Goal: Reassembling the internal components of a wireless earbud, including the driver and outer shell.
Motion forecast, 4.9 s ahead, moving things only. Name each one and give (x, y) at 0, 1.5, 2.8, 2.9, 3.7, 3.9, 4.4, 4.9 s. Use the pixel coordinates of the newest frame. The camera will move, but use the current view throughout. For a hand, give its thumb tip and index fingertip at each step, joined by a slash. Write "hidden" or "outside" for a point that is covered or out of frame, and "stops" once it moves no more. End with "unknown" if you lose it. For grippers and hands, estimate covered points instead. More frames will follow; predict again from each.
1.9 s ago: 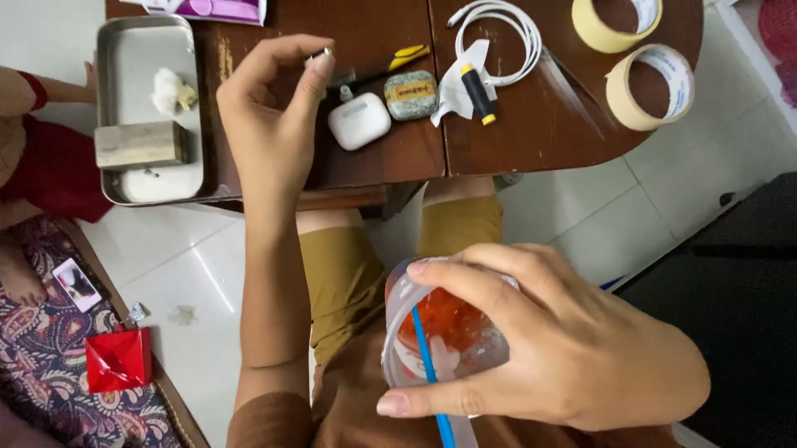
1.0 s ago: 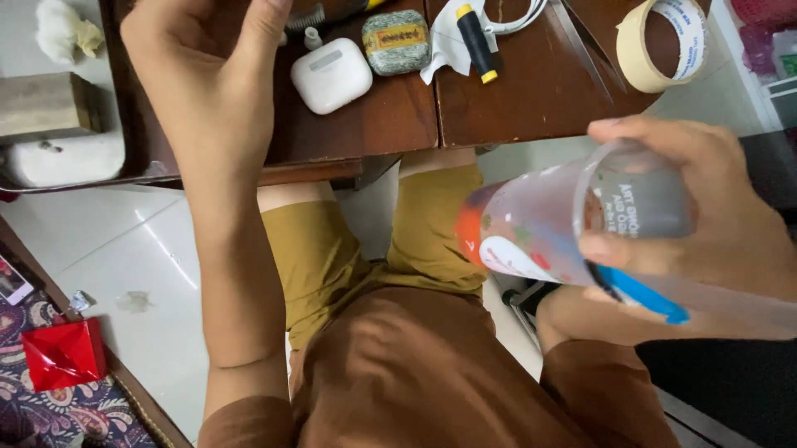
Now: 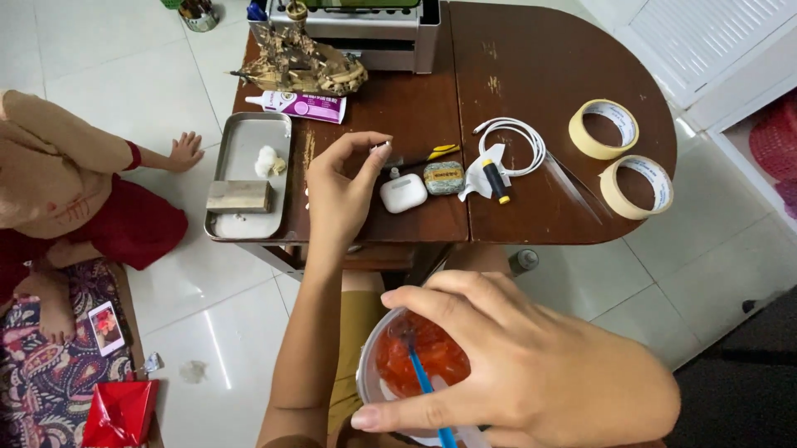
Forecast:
clear plastic drink cup with blue straw: (418, 363) (419, 367) (423, 344) (427, 340) (434, 358) (439, 359) (438, 351) (439, 351)
right hand: (469, 421)/(367, 417) (382, 446)/(389, 311) (427, 399)/(368, 386) (429, 387)/(373, 379) (401, 437)/(411, 351) (457, 394)/(417, 358) (433, 392)/(382, 410) (401, 432)/(413, 343)

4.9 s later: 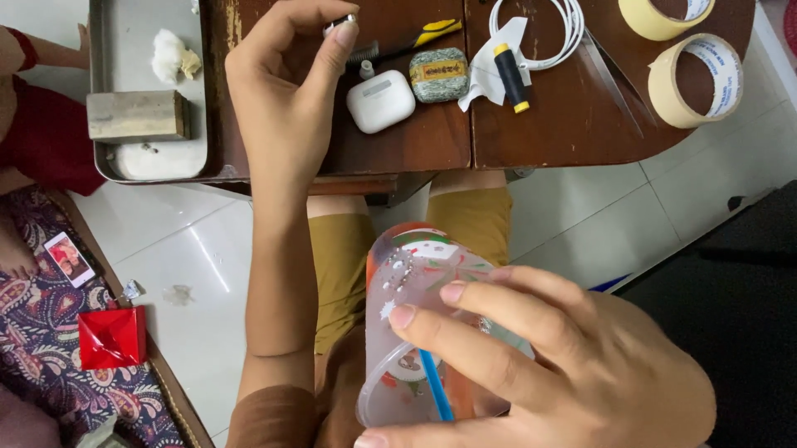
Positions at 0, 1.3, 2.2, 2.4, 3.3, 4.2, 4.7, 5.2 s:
clear plastic drink cup with blue straw: (433, 326) (609, 283) (576, 258) (578, 256) (575, 261) (563, 261) (557, 261) (557, 261)
small black and silver earbud component: (340, 22) (360, 4) (366, 12) (367, 9) (365, 7) (376, 3) outside outside
black thread spool with yellow ends: (511, 77) (511, 77) (511, 77) (511, 77) (511, 77) (533, 72) (535, 15) outside
left hand: (348, 30)/(351, 15) (369, 18)/outside (376, 19)/(377, 3) (378, 19)/(378, 1) (379, 15)/outside (384, 12)/outside outside outside
right hand: (381, 424)/(397, 324) (586, 337)/(574, 280) (568, 246)/(611, 239) (565, 250)/(615, 242) (550, 251)/(603, 251) (564, 113)/(592, 90) (563, 56)/outside outside

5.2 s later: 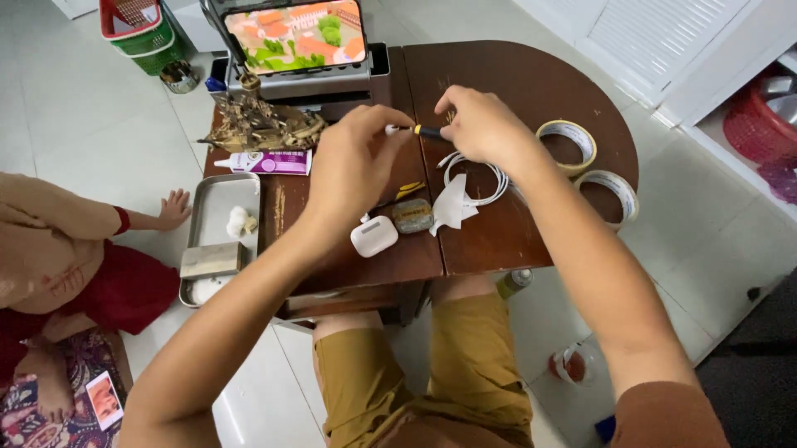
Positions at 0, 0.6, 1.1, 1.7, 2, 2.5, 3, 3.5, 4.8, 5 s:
small black and silver earbud component: (394, 128) (389, 137) (349, 186) (341, 197) (338, 197) (341, 203) stops
black thread spool with yellow ends: (430, 132) (418, 142) (399, 139) (368, 135) (348, 132) stops
left hand: (403, 133)/(410, 126) (395, 139)/(404, 127) (350, 188)/(353, 176) (347, 198)/(348, 189) (344, 198)/(345, 187) (347, 199)/(346, 190) (345, 201)/(343, 188) (344, 200)/(340, 187) (354, 205)/(340, 198) (355, 205)/(340, 199)
right hand: (445, 135)/(441, 116) (427, 144)/(426, 133) (368, 174)/(344, 158) (365, 192)/(348, 173) (369, 192)/(357, 178) (367, 194)/(355, 185) (366, 194)/(357, 189) (365, 194)/(355, 196) stops

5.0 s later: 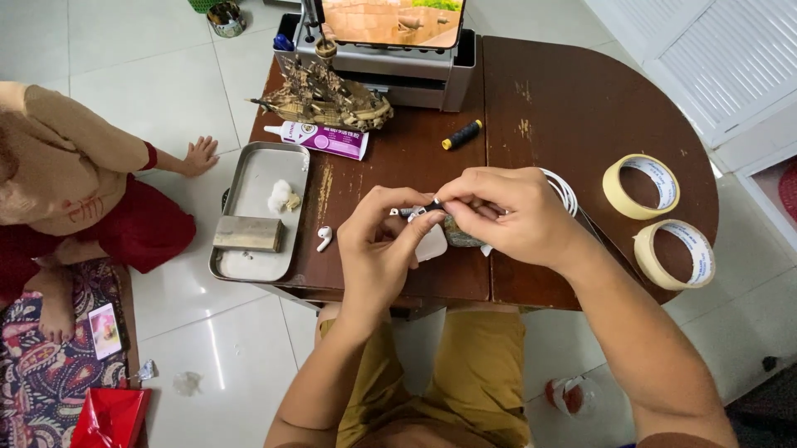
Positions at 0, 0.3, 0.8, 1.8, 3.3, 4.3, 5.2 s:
left hand: (439, 212)/(424, 202) (438, 212)/(425, 202) (437, 211)/(426, 188) (437, 209)/(423, 190) (441, 211)/(439, 193) (440, 212)/(439, 199) (443, 214)/(436, 200)

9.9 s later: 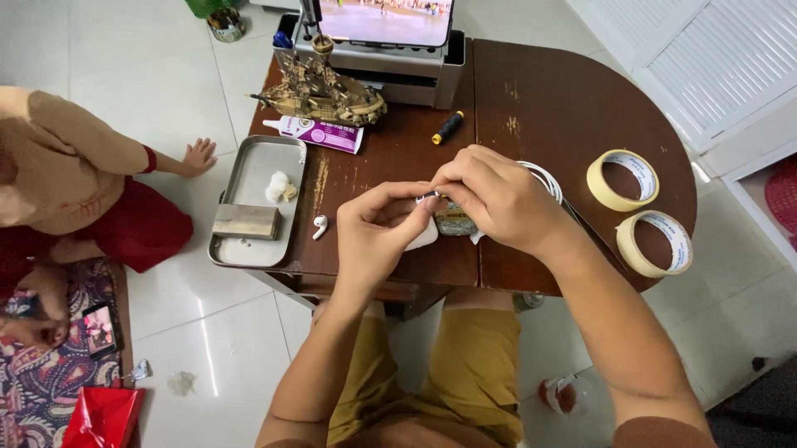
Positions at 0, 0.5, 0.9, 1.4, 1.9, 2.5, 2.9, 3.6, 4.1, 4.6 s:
small black and silver earbud component: (427, 195) (436, 187) (434, 185) (456, 156) (459, 154) (450, 166) (436, 209) (441, 259) (442, 289) (441, 289)
left hand: (434, 203)/(430, 191) (440, 195)/(433, 183) (441, 194)/(433, 180) (462, 168)/(458, 152) (464, 162)/(470, 145) (454, 173)/(457, 158) (440, 215)/(438, 201) (453, 263)/(449, 252) (442, 287)/(443, 281) (442, 290)/(444, 282)
right hand: (440, 182)/(442, 186) (449, 177)/(451, 177) (446, 177)/(452, 176) (472, 147)/(474, 147) (479, 148)/(476, 144) (473, 170)/(470, 169) (465, 212)/(461, 213) (471, 276)/(461, 278) (462, 314)/(460, 314) (463, 318)/(458, 319)

